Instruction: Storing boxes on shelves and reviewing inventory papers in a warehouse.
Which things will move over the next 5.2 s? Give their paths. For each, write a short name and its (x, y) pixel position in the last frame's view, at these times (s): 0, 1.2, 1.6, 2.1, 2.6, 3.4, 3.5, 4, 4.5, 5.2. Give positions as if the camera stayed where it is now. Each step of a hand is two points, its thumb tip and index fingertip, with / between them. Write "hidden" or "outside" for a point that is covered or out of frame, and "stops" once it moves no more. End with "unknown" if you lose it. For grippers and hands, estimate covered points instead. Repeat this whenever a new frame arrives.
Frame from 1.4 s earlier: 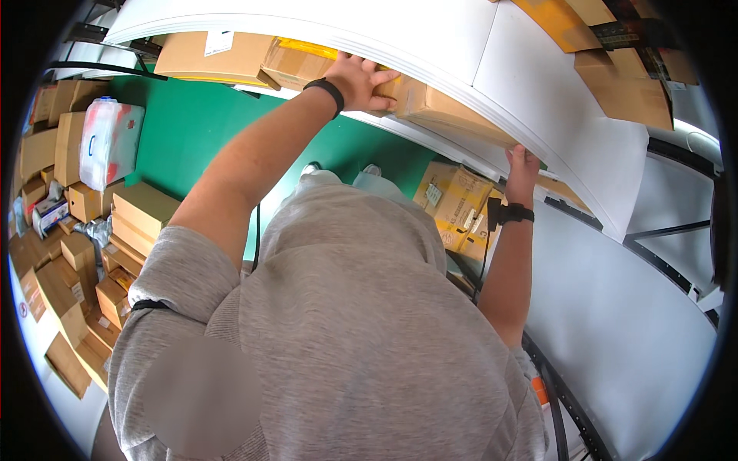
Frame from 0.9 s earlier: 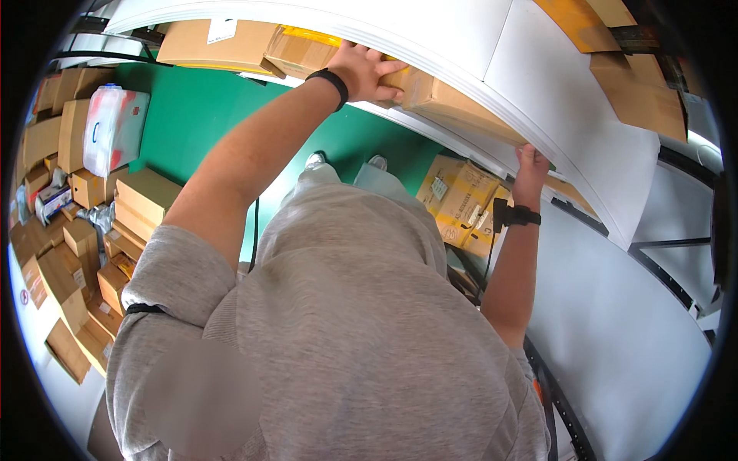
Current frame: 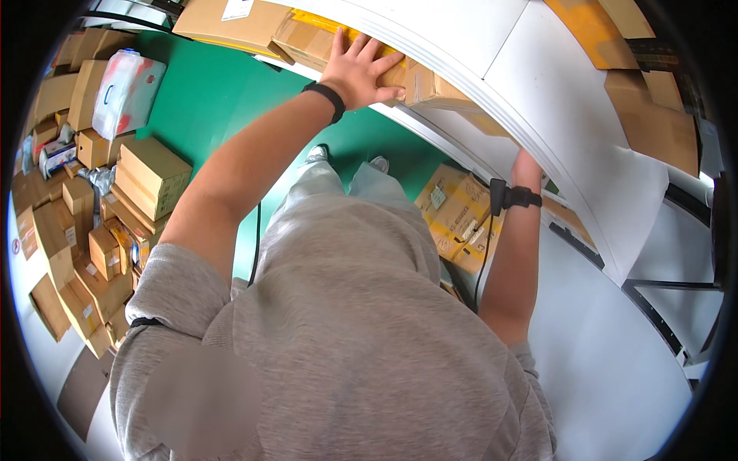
flat brown cardboard box: (447, 95) hidden (428, 79) (438, 82) (411, 64) (329, 31) (328, 29) (350, 10) (375, 4) hidden
left hand: (399, 92)/(398, 53) (408, 91)/(393, 68) (392, 84)/(388, 60) (367, 73)/(361, 35) (347, 50)/(343, 11) (291, 13)/(264, 4) (293, 13)/(268, 1) outside (237, 44)/(241, 40) (193, 128)/(195, 125)

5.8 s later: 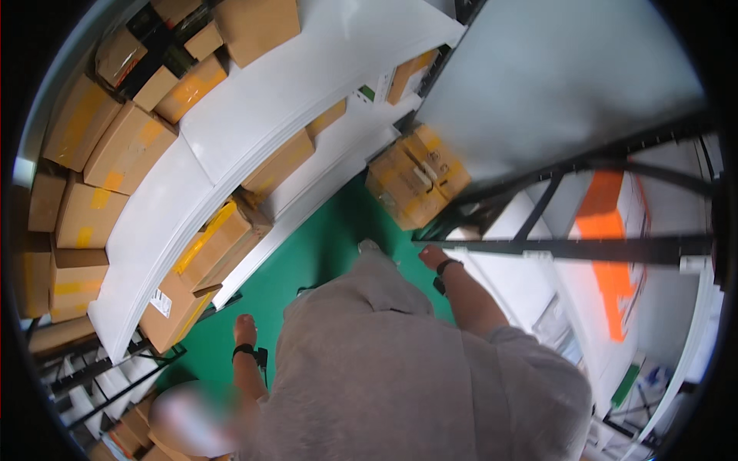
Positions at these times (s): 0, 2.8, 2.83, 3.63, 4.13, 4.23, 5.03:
left hand: (248, 316)/(250, 317) (429, 329)/(434, 319) (427, 334)/(433, 323) (434, 386)/(440, 375) (439, 390)/(442, 379) (433, 392)/(437, 380) (450, 417)/(453, 405)
right hand: (418, 255)/(423, 257) (268, 374)/(266, 367) (271, 378)/(268, 371) (309, 431)/(307, 423) outside/(312, 457) outside/(312, 456) outside

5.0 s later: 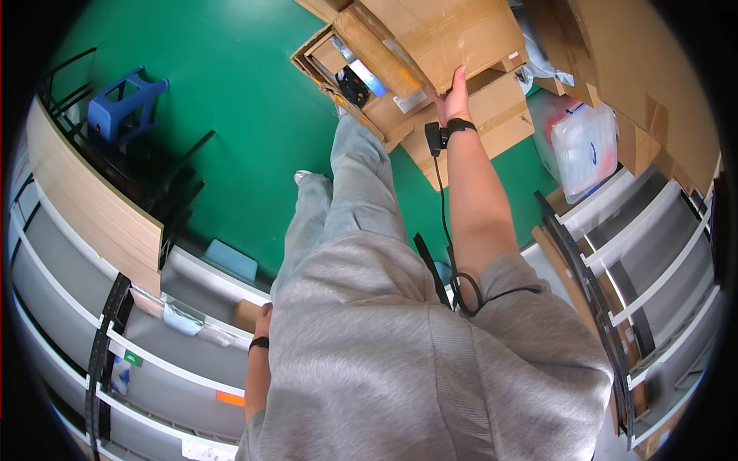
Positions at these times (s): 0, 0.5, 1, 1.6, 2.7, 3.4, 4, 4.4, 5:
square brown box with clear tape: (452, 37) (467, 43) (472, 33) (441, 92) (139, 335) (179, 352) (261, 404) (266, 406) (265, 415)
left hand: (273, 307)/(273, 304) (257, 281)/(256, 279) (400, 11)/outside (372, 110)/(356, 79) (181, 326)/(173, 317) (219, 332)/(223, 329) (291, 380)/(293, 378) (287, 390)/(292, 394) (279, 396)/(287, 403)
right hand: (467, 66)/(452, 65) (476, 91)/(467, 89) (463, 87)/(455, 82) (443, 146)/(432, 134) (146, 291)/(130, 264) (152, 296)/(152, 295) (227, 362)/(225, 360) (233, 374)/(235, 368) (242, 387)/(243, 379)

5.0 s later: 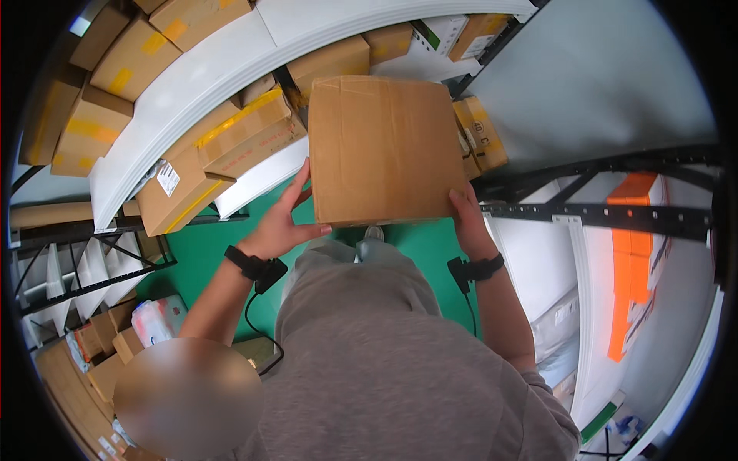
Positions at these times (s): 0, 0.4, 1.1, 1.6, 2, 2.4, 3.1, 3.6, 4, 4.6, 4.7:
square brown box with clear tape: (386, 150) (384, 90) (383, 72) (401, 67) (419, 70) (444, 78) (413, 152) (447, 171) (443, 175) (400, 161) (392, 154)
left hand: (329, 229)/(311, 156) (333, 166)/(319, 105) (327, 134)/(317, 91) (359, 124)/(349, 78) (380, 117)/(381, 71) (395, 124)/(410, 79) (332, 187)/(367, 159) (366, 185)/(402, 155) (379, 203)/(390, 162) (358, 188)/(355, 153) (349, 177)/(348, 145)
right hand: (454, 190)/(450, 170) (454, 127)/(452, 114) (464, 83)/(455, 75) (487, 78)/(469, 75) (500, 89)/(482, 83) (533, 111)/(516, 103) (514, 223)/(511, 199) (522, 259)/(519, 235) (508, 217)/(494, 207) (464, 167)/(454, 165) (459, 164)/(451, 161)

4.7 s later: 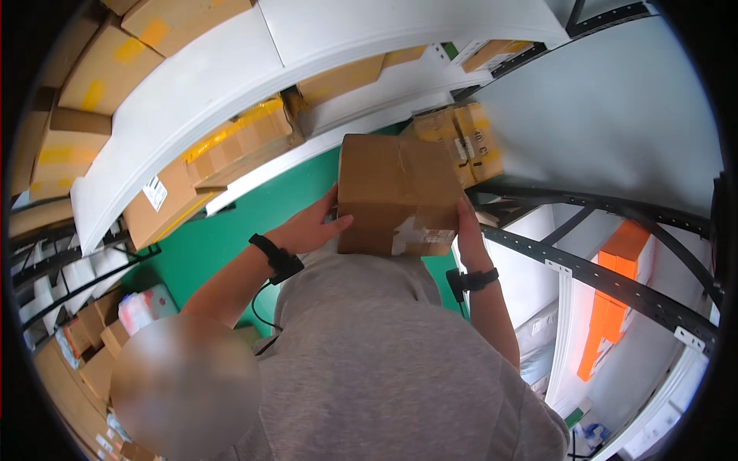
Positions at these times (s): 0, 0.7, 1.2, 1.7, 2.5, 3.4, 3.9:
square brown box with clear tape: (398, 194) (542, 128) outside outside outside outside outside
left hand: (353, 220)/(351, 178) (416, 252)/(479, 146) (493, 23)/outside (476, 0)/outside (220, 134)/(214, 124) (234, 378)/(236, 379) (384, 378)/(375, 367)
right hand: (462, 201)/(453, 191) (587, 256)/(582, 217) (597, 73)/(580, 53) (556, 13)/(572, 10) outside (399, 239)/(400, 228) (372, 265)/(379, 256)

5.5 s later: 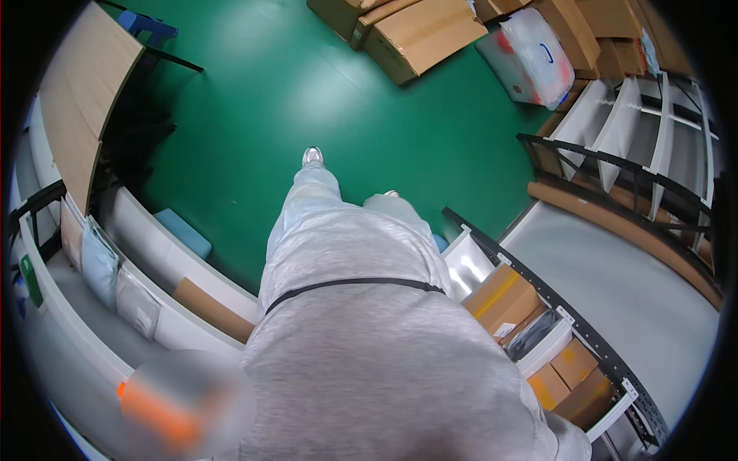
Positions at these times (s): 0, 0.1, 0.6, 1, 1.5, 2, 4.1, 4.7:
left hand: (277, 337)/(277, 329) (262, 324)/(264, 316) (234, 289)/(238, 284) (227, 235)/(233, 253) (266, 254)/(267, 268) (287, 162)/(284, 177) unknown
right hand: (436, 294)/(432, 293) (432, 292)/(429, 291) (382, 224)/(380, 231) (439, 291)/(431, 294) (491, 164)/(486, 173) (444, 67)/(450, 74) unknown

